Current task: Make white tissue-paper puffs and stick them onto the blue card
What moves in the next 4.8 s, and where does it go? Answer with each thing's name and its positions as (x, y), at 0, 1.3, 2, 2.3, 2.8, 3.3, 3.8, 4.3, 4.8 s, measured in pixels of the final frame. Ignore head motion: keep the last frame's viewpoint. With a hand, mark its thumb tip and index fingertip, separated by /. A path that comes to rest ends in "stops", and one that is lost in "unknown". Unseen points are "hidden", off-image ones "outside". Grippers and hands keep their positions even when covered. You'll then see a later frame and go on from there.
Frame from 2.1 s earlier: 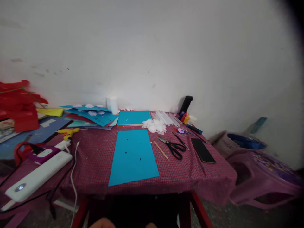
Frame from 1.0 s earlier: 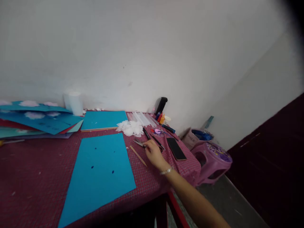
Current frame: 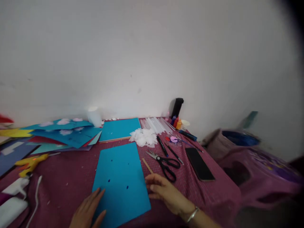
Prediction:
blue card with dark dots: (121, 180) (132, 185) (124, 177) stops
left hand: (102, 210)/(105, 191) outside/(107, 206) (70, 203)/(76, 190) (86, 202)/(90, 187) (97, 200)/(101, 183) (133, 134)/(130, 126) (137, 139)/(142, 126) (141, 141)/(143, 139) (145, 140)/(146, 137)
right hand: (150, 189)/(147, 181) (142, 203)/(141, 207) (146, 198)/(139, 201) (145, 196)/(137, 199) (153, 163)/(150, 151) (152, 143)/(147, 127) (152, 144)/(143, 129) (152, 146)/(146, 137) (152, 140)/(145, 135)

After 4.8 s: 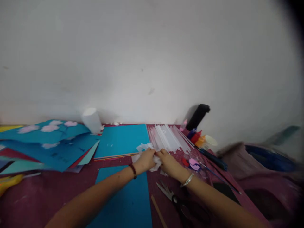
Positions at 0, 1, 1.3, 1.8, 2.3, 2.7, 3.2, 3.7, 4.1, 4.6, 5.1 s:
pile of white tissue-paper pieces: (151, 157) (117, 151) (119, 153) (115, 149) stops
left hand: (153, 162)/(155, 157) (109, 151)/(117, 137) (124, 142)/(129, 137) (139, 149)/(145, 146) (136, 155)/(139, 157) (137, 158)/(149, 155) (141, 158)/(146, 159) (154, 168)/(157, 160) (142, 158)/(145, 159) (110, 147)/(112, 146) (110, 141)/(111, 138)
right hand: (163, 164)/(153, 154) (130, 153)/(122, 139) (144, 145)/(138, 143) (157, 147)/(150, 146) (155, 158)/(149, 160) (172, 173)/(159, 161) (172, 161)/(169, 161) (168, 159)/(166, 152) (172, 157)/(168, 156) (138, 150)/(134, 147) (141, 153)/(139, 154)

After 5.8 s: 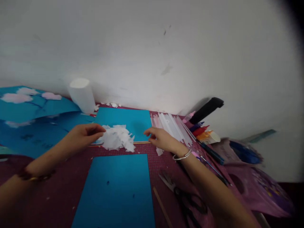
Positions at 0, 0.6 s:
left hand: (106, 134)/(107, 134) (117, 160)/(119, 163)
right hand: (150, 140)/(143, 136) (163, 154)/(159, 157)

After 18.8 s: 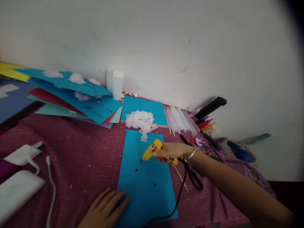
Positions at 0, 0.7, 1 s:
yellow hot glue gun: (154, 149) outside hidden
left hand: (113, 215)/(131, 202) outside unknown
right hand: (156, 157)/(162, 162) outside outside

